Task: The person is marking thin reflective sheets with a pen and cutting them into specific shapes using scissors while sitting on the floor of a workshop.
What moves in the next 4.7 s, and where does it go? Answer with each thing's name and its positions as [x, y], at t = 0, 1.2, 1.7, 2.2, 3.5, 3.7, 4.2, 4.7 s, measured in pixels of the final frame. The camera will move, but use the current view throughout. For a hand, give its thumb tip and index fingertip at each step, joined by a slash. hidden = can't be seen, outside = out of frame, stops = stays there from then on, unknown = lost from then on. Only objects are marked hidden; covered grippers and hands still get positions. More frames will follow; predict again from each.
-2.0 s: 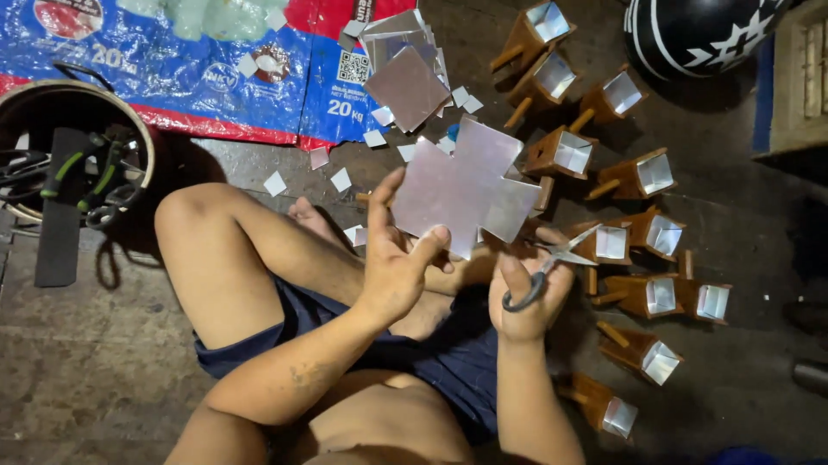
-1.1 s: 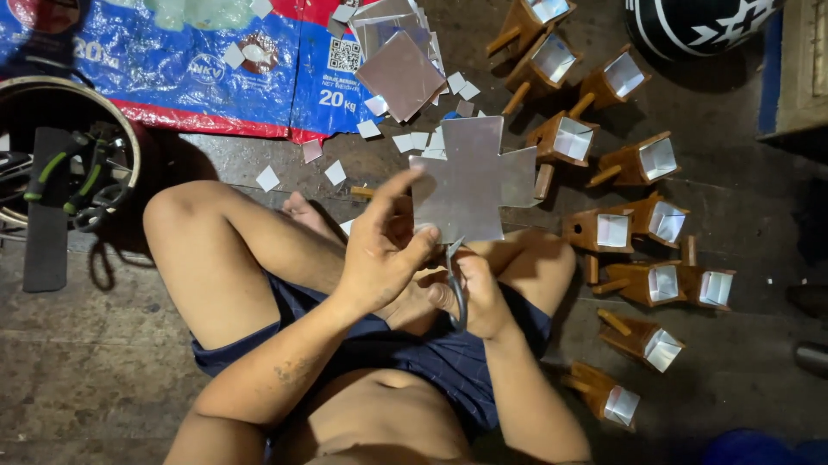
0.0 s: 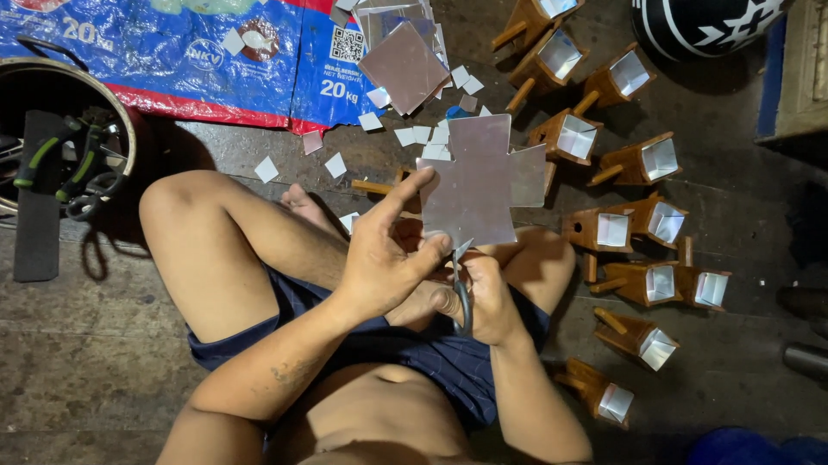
cross-shaped reflective sheet: [479, 181] [489, 179] [488, 178] [485, 176] [476, 178] [469, 175] [428, 163] [440, 169]
left hand: [441, 242]/[429, 168] [449, 242]/[435, 165] [451, 243]/[432, 167] [448, 246]/[427, 169] [437, 230]/[426, 178] [428, 218]/[425, 175] [441, 225]/[433, 196] [445, 228]/[432, 183]
right hand: [424, 294]/[418, 258] [423, 305]/[432, 286] [410, 298]/[425, 286] [415, 300]/[435, 296] [416, 307]/[436, 289] [420, 323]/[428, 287] [418, 291]/[419, 261] [414, 298]/[427, 262]

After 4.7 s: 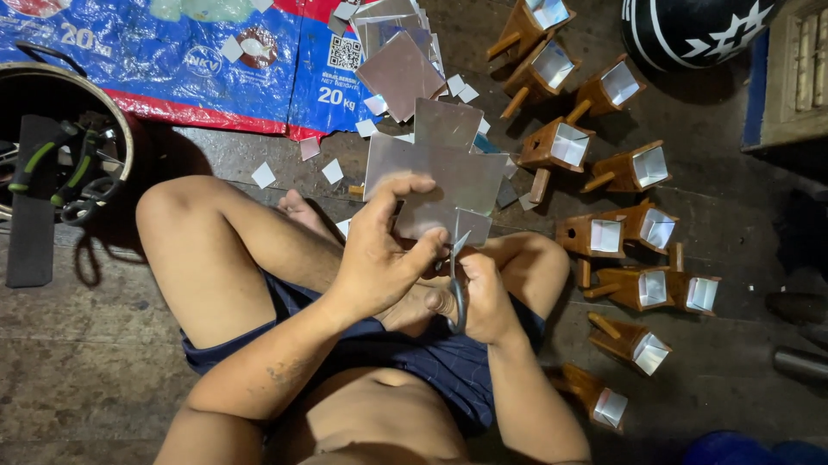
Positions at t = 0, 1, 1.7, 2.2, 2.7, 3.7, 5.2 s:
cross-shaped reflective sheet: [436, 173] [446, 181] [452, 180] [451, 180] [451, 180] [464, 200] [339, 166]
gray-handled scissors: [455, 269] [458, 277] [460, 280] [459, 276] [457, 277] hidden [481, 192]
left hand: [441, 230]/[428, 186] [449, 241]/[438, 188] [452, 245]/[447, 193] [450, 246]/[445, 194] [451, 245]/[445, 194] [432, 254]/[436, 201] [346, 205]/[320, 161]
right hand: [411, 300]/[422, 265] [407, 313]/[411, 274] [419, 309]/[427, 285] [417, 309]/[427, 285] [411, 304]/[425, 286] [464, 257]/[470, 262] [471, 238]/[476, 171]

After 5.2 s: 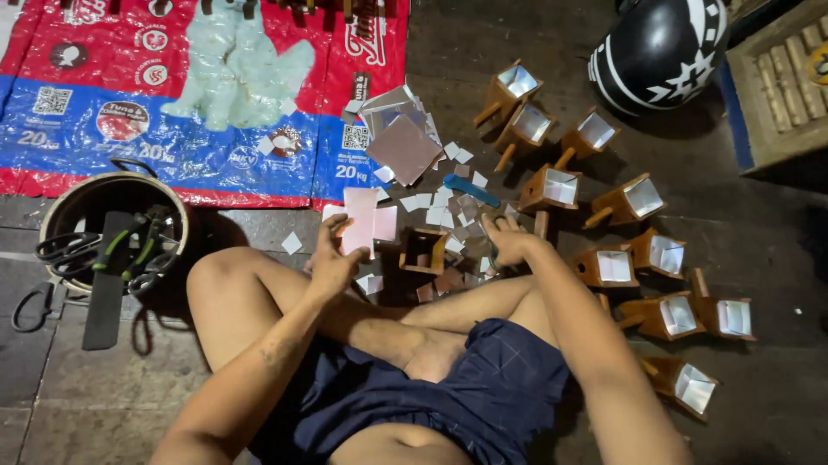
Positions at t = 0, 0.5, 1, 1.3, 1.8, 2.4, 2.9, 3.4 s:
cross-shaped reflective sheet: [361, 221] [334, 238] [252, 293] [399, 226] [364, 262] [401, 258] [407, 267] [423, 283]
gray-handled scissors: [492, 235] [483, 234] [475, 232] [481, 256] [475, 231] [479, 248] stops
left hand: [368, 253]/[345, 219] [347, 271]/[313, 241] [278, 323]/[235, 303] [406, 258]/[344, 200] [342, 265]/[336, 254] [378, 268]/[366, 262] [390, 273]/[378, 257] [403, 287]/[401, 265]
right hand: [487, 278]/[484, 217] [476, 256]/[478, 231] [480, 261]/[484, 256] [479, 249]/[482, 241] [472, 256]/[476, 240] [508, 254]/[506, 233] [500, 242]/[504, 221] [440, 309]/[449, 272]

